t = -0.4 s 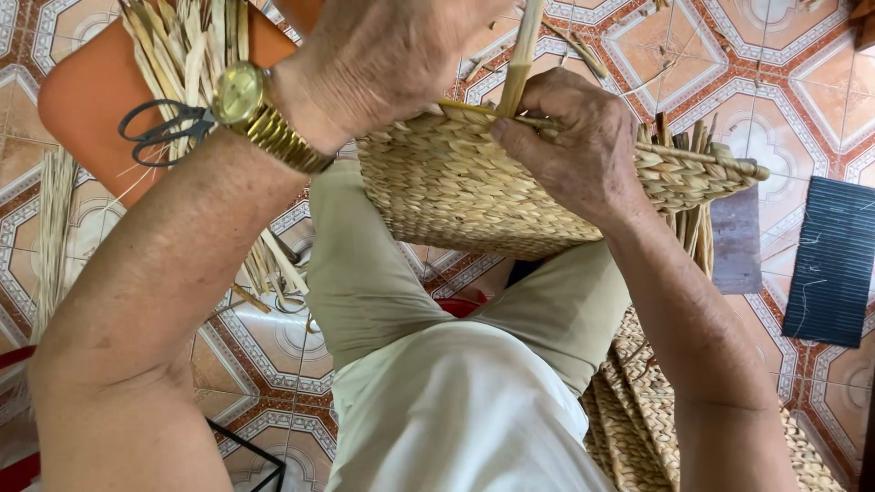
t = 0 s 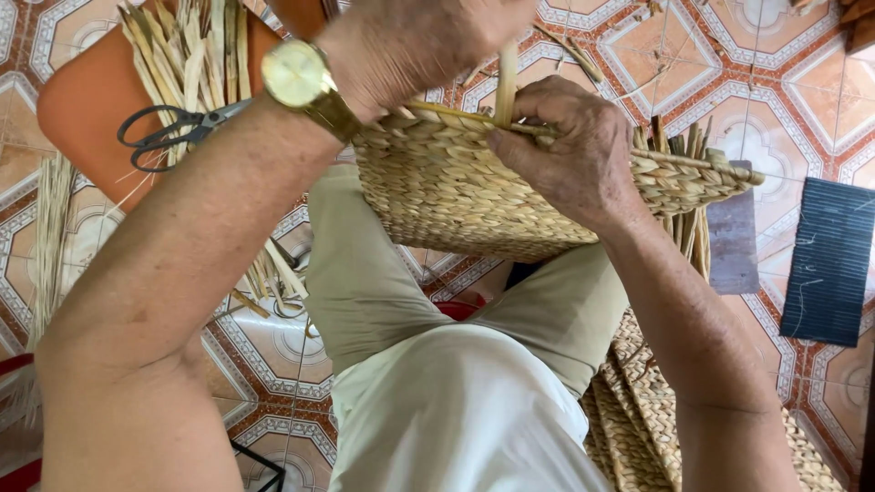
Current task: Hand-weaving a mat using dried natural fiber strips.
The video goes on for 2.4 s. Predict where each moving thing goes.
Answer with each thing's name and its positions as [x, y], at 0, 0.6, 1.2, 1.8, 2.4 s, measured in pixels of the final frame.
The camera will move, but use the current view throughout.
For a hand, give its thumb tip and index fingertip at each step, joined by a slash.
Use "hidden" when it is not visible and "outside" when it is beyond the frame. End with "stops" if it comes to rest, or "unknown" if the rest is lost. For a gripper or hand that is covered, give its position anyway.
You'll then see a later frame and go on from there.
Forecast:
dried fiber strip: [506, 82] [532, 79] [523, 96] [520, 95] [512, 84]
left hand: [491, 21]/[493, 26] [520, 39]/[518, 46] [515, 79]/[509, 79] [515, 67]/[511, 64] [483, 152]/[485, 159]
right hand: [497, 135]/[505, 129] [501, 122]/[512, 113] [503, 124]/[520, 122] [503, 118]/[517, 111] [496, 124]/[504, 118]

